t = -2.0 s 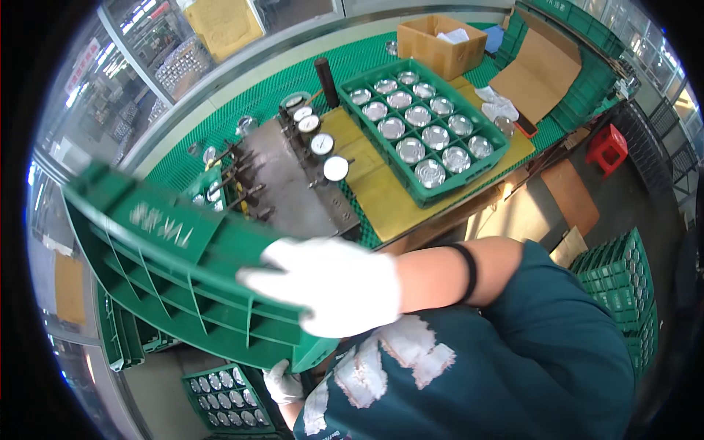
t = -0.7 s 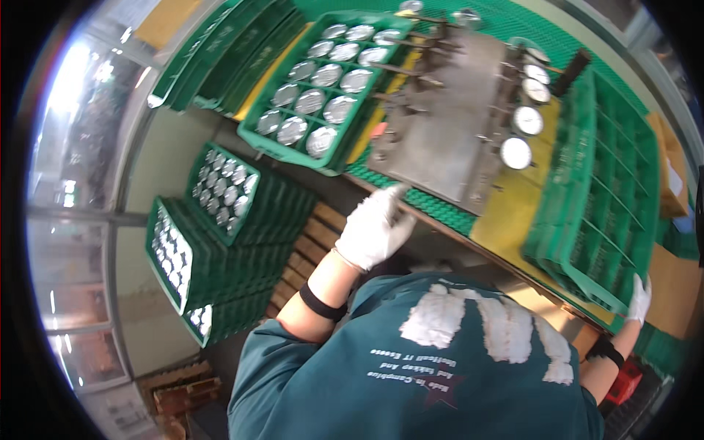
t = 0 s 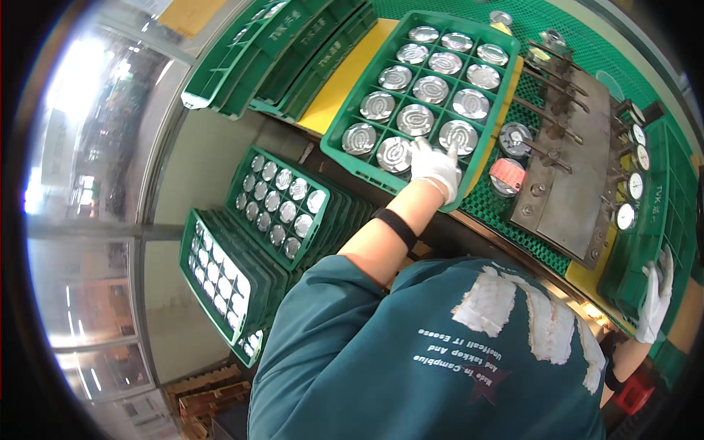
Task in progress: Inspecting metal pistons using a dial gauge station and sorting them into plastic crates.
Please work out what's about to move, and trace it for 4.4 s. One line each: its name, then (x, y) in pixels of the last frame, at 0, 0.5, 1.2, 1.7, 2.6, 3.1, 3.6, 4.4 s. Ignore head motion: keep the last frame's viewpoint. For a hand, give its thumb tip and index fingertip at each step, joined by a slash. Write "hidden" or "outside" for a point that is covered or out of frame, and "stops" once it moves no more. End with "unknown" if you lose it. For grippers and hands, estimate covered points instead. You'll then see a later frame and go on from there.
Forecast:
green divided plastic crate: (665, 214) (681, 240) stops
silver metal piston: (471, 170) (509, 166) (580, 208) (584, 185) (588, 182) (657, 278) (649, 290) (650, 288)
silver metal piston: (458, 136) (458, 136) (458, 136) (458, 136) (458, 136) (458, 136) (501, 157) (584, 209)
left hand: (456, 173)/(450, 141) (507, 202)/(512, 129) (564, 218)/(603, 198) (570, 199)/(599, 164) (574, 195)/(601, 159) (509, 127)/(517, 98) (447, 139)/(449, 105) (556, 214)/(600, 201)
right hand: (657, 270)/(667, 250) (642, 259)/(654, 232) (610, 253)/(614, 223) (576, 238)/(586, 207) (580, 234)/(587, 204) (675, 298)/(664, 258) (646, 289)/(659, 280) (636, 248)/(635, 231)

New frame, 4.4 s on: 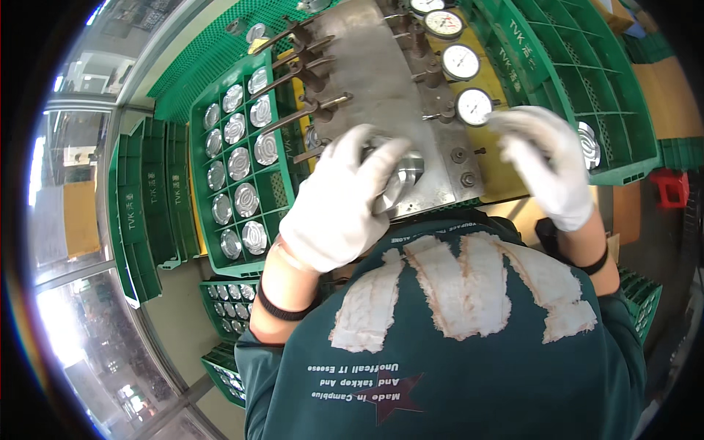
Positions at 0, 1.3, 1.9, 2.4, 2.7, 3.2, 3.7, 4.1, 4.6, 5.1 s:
silver metal piston: (391, 174) (400, 121) (406, 130) (621, 120) (619, 132) (613, 142) stops
silver metal piston: (254, 236) (254, 236) (254, 236) (254, 236) (258, 235) (248, 215) (407, 147) (400, 123) (401, 121) (442, 185)
left hand: (371, 201)/(401, 147) (400, 144)/(391, 87) (407, 154)/(396, 93) (262, 233)/(232, 195) (264, 239)/(236, 204) (261, 228)/(230, 196) (403, 170)/(408, 112) (396, 149)/(381, 88) (395, 144)/(380, 87) (439, 201)/(433, 121)
right hand: (509, 142)/(495, 121) (429, 186)/(430, 137) (433, 187)/(430, 137) (622, 132)/(633, 109) (618, 130)/(633, 111) (613, 126)/(629, 115) (455, 185)/(444, 149) (429, 188)/(428, 134) (426, 186)/(429, 131) (457, 181)/(435, 151)

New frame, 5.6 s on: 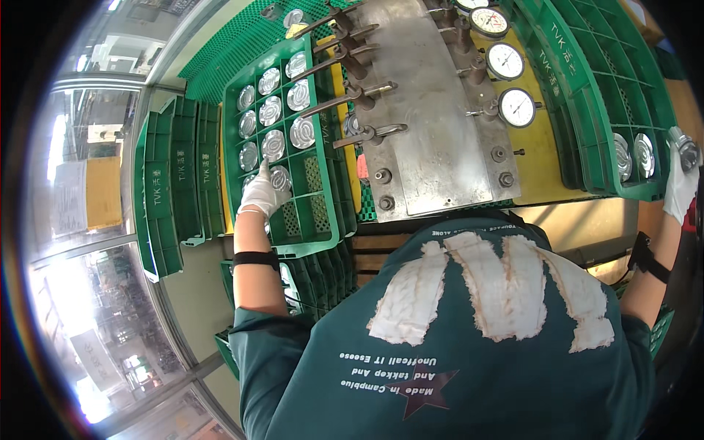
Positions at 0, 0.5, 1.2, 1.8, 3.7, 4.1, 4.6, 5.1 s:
silver metal piston: (688, 154) (661, 147) stops
silver metal piston: (278, 180) (260, 173) (447, 138) (440, 118) (623, 87) (604, 101) stops
silver metal piston: (260, 226) (260, 226) (260, 226) (260, 226) (259, 220) (232, 223) (445, 159) (436, 122)
left hand: (286, 194)/(262, 159) (273, 189)/(245, 151) (444, 171)/(437, 101) (435, 144)/(428, 79) (264, 235)/(242, 205) (247, 229)/(221, 206) (433, 178)/(468, 131) (433, 144)/(436, 85)
right hand: (675, 141)/(689, 138) (658, 136)/(666, 134) (501, 173)/(487, 145) (469, 181)/(465, 130) (617, 82)/(627, 65) (623, 92)/(623, 81) (536, 121)/(520, 107) (464, 184)/(465, 132)

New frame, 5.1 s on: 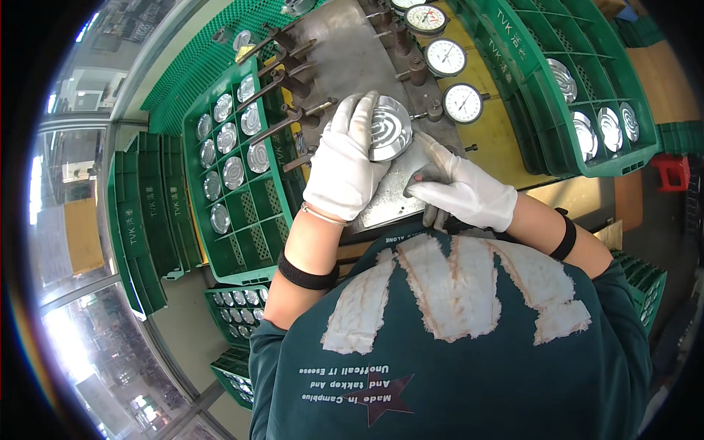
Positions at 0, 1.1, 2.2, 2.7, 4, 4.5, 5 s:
green divided plastic crate: (236, 176) (236, 176) (240, 175) (243, 190) (249, 202) stops
silver metal piston: (385, 129) (442, 203) (592, 77) stops
silver metal piston: (219, 218) (219, 218) (219, 218) (219, 218) (268, 228) (389, 142) (382, 128)
left hand: (382, 152)/(376, 94) (437, 232)/(452, 155) (285, 275)/(279, 252) (292, 288)/(297, 277) (281, 247)/(242, 216) (377, 176)/(394, 119) (382, 152)/(366, 95)
right hand: (415, 189)/(414, 135) (445, 210)/(433, 168) (599, 58)/(610, 74) (598, 107)/(600, 101) (601, 104)/(596, 92) (456, 182)/(435, 151) (413, 190)/(412, 137)

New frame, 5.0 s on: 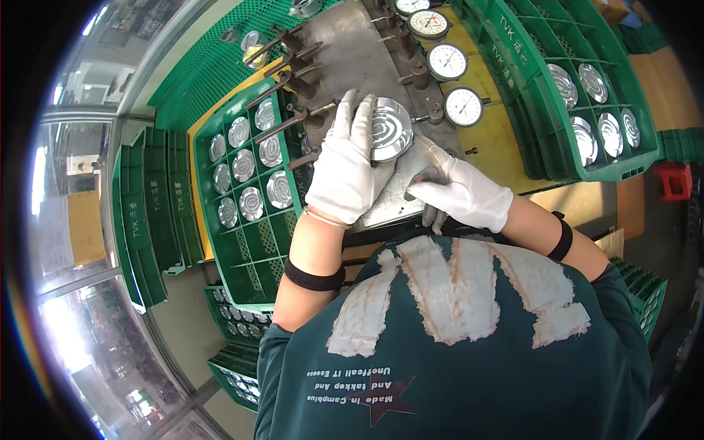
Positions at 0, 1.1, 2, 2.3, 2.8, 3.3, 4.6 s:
silver metal piston: (385, 129) (448, 191) (614, 86) stops
silver metal piston: (279, 189) (279, 189) (260, 192) (254, 192) (390, 179) (390, 140) (378, 102)
left hand: (385, 153)/(370, 96) (408, 200)/(394, 123) (274, 187)/(255, 162) (267, 199)/(236, 176) (370, 198)/(385, 135) (387, 164)/(384, 106) (377, 131)/(366, 70)
right hand: (414, 190)/(414, 139) (464, 170)/(435, 162) (622, 70)/(629, 75) (627, 83)/(620, 74) (468, 156)/(452, 124) (420, 198)/(417, 147) (392, 170)/(409, 109)

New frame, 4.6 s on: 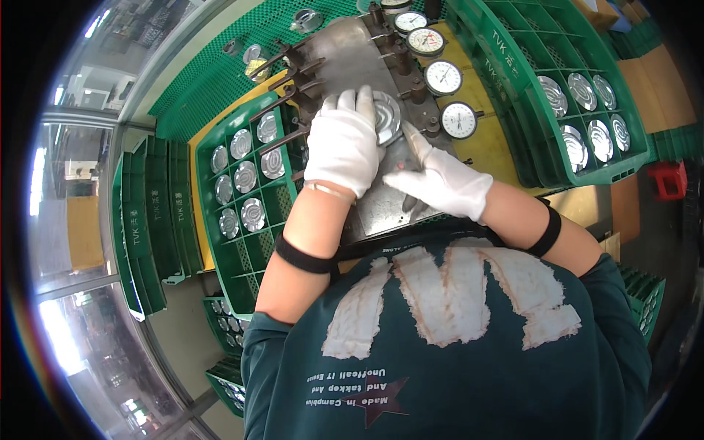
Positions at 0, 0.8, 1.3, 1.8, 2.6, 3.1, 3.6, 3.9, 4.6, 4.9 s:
silver metal piston: (376, 118) (372, 101) (372, 97) (375, 104) (373, 100) (429, 157) (567, 23) (534, 48) (522, 51) (522, 51)
silver metal piston: (253, 213) (253, 213) (253, 213) (253, 213) (253, 213) (253, 213) (253, 213) (252, 211) (357, 195) (396, 179)
left hand: (375, 145)/(365, 87) (371, 127)/(359, 70) (373, 99)/(348, 61) (386, 129)/(357, 74) (383, 127)/(357, 73) (429, 185)/(428, 105) (256, 218)/(233, 196) (258, 218)/(234, 192) (366, 217)/(337, 151) (389, 205)/(390, 135)
right hand: (390, 182)/(406, 124) (386, 165)/(404, 115) (390, 163)/(406, 110) (393, 159)/(406, 111) (390, 158)/(404, 112) (416, 194)/(403, 149) (569, 17)/(556, 3) (513, 35)/(532, 28) (507, 121)/(481, 100) (444, 191)/(433, 171)

